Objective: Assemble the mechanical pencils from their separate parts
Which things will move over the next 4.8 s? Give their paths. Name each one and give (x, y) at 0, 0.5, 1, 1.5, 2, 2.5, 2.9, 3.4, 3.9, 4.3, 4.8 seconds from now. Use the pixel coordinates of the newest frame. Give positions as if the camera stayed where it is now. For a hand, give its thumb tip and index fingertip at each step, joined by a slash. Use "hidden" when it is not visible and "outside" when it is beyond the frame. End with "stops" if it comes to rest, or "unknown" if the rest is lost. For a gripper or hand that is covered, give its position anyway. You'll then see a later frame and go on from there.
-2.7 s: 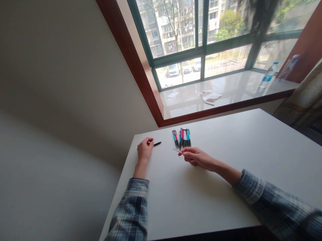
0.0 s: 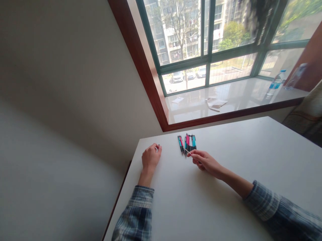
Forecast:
pink pencil barrel: (191, 155) (191, 156) (191, 156) (191, 156) (191, 155) (193, 152) (197, 157) (196, 156) (193, 148) (195, 148) (196, 151)
thin white lead tube: (187, 151) (186, 152) (185, 151) (185, 151) (186, 151) (189, 149) (173, 146) (182, 150) (179, 153) hidden hidden
left hand: (160, 146)/(159, 150) (163, 149)/(161, 151) (162, 145)/(163, 143) (160, 145)/(161, 139) (162, 144)/(163, 139) (190, 150)/(191, 152) (169, 139)/(170, 142) (194, 153)/(194, 152) (191, 151)/(189, 148) (191, 153)/(191, 154) (195, 158)/(195, 158)

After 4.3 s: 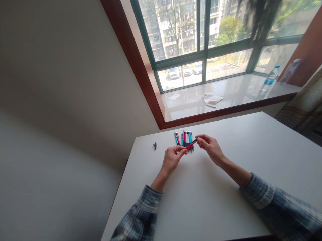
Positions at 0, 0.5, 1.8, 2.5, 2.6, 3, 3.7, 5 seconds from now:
pink pencil barrel: (192, 144) (193, 147) (188, 143) (176, 156) (172, 155) (163, 146) (160, 146) (159, 147)
bunch of teal and pink pencils: (184, 140) (184, 140) (184, 140) (184, 140) (184, 140) (184, 140) (184, 140) (191, 143)
left hand: (188, 149)/(188, 151) (192, 154)/(192, 154) (162, 148)/(161, 149) (158, 149)/(158, 152) (158, 149)/(157, 151) (153, 143)/(149, 143) (147, 148)/(149, 141) (186, 145)/(187, 140)
right hand: (197, 138)/(195, 139) (196, 140)/(193, 140) (194, 143)/(196, 143) (182, 167)/(178, 165) (177, 167)/(173, 163) (167, 156)/(164, 154) (165, 158)/(158, 151) (194, 139)/(192, 135)

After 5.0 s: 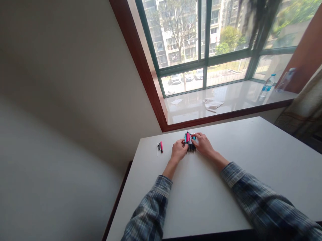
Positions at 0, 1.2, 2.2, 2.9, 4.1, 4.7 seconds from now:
bunch of teal and pink pencils: (190, 142) (207, 140) stops
pink pencil barrel with lead tube: hidden (210, 129) (212, 127) (187, 147) stops
left hand: (186, 145)/(187, 141) (202, 144)/(202, 137) (201, 146)/(201, 142) (179, 137)/(182, 134) (178, 138)/(179, 138) (178, 138)/(178, 137)
right hand: (193, 140)/(191, 137) (209, 132)/(210, 134) (209, 126)/(211, 128) (187, 147)/(184, 151) stops

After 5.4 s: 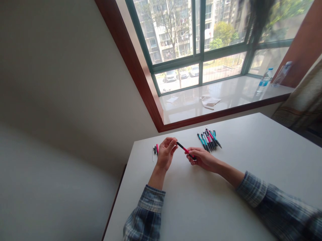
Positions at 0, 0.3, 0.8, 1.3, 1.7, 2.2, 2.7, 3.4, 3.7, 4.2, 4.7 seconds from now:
left hand: (176, 140)/(175, 142) (170, 137)/(170, 138) (182, 143)/(185, 137) (184, 143)/(186, 142) (185, 141)/(185, 140) (184, 143)/(190, 143) (183, 140)/(187, 139) (183, 142)/(186, 144) (183, 141)/(187, 137) (183, 141)/(186, 138) (183, 141)/(182, 142)
right hand: (188, 152)/(187, 155) (188, 153)/(188, 155) (191, 150)/(188, 153) (190, 147)/(186, 154) (191, 145)/(188, 152) (190, 148)/(188, 156) (189, 146)/(188, 153) (189, 148)/(190, 156) (190, 146)/(187, 152) (190, 146)/(187, 153) (188, 148)/(187, 154)

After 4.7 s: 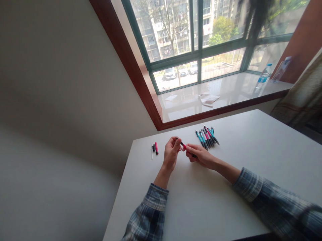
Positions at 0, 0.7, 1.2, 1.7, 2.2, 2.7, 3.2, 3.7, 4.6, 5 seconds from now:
pink pencil barrel with lead tube: (187, 149) (186, 150) (187, 149) (188, 148) (187, 152) (188, 150) (192, 148) (190, 151) (192, 146) (192, 145)
black pencil grip section: (181, 143) (181, 144) (179, 141) (181, 140) (178, 140) (172, 140) (175, 143) (175, 145) (180, 147) (179, 140)
left hand: (181, 139)/(180, 140) (181, 140)/(182, 139) (183, 141)/(181, 143) (183, 141)/(185, 138) (178, 138)/(181, 138) (169, 136)/(172, 139) (182, 139)/(182, 144) (185, 142)/(184, 143) (189, 146)/(188, 146) (178, 140)/(183, 143)
right hand: (186, 147)/(185, 152) (185, 149)/(185, 153) (186, 148)/(181, 148) (187, 147)/(183, 147) (186, 152)/(181, 146) (186, 148)/(185, 152) (189, 143)/(187, 146) (187, 145)/(185, 149) (187, 143)/(189, 148) (187, 143)/(189, 148)

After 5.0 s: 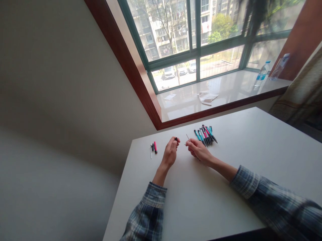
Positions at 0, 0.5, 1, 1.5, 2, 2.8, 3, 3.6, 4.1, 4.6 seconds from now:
black pencil grip section: (177, 140) (161, 157) (154, 161) stops
left hand: (176, 140)/(181, 143) (163, 157)/(164, 157) (157, 160)/(155, 162) (156, 161)/(151, 164) (156, 159)/(152, 164) (151, 158)/(151, 158) (152, 158)/(153, 158) (153, 161)/(154, 159) (152, 158)/(152, 156) (184, 150)/(183, 148)

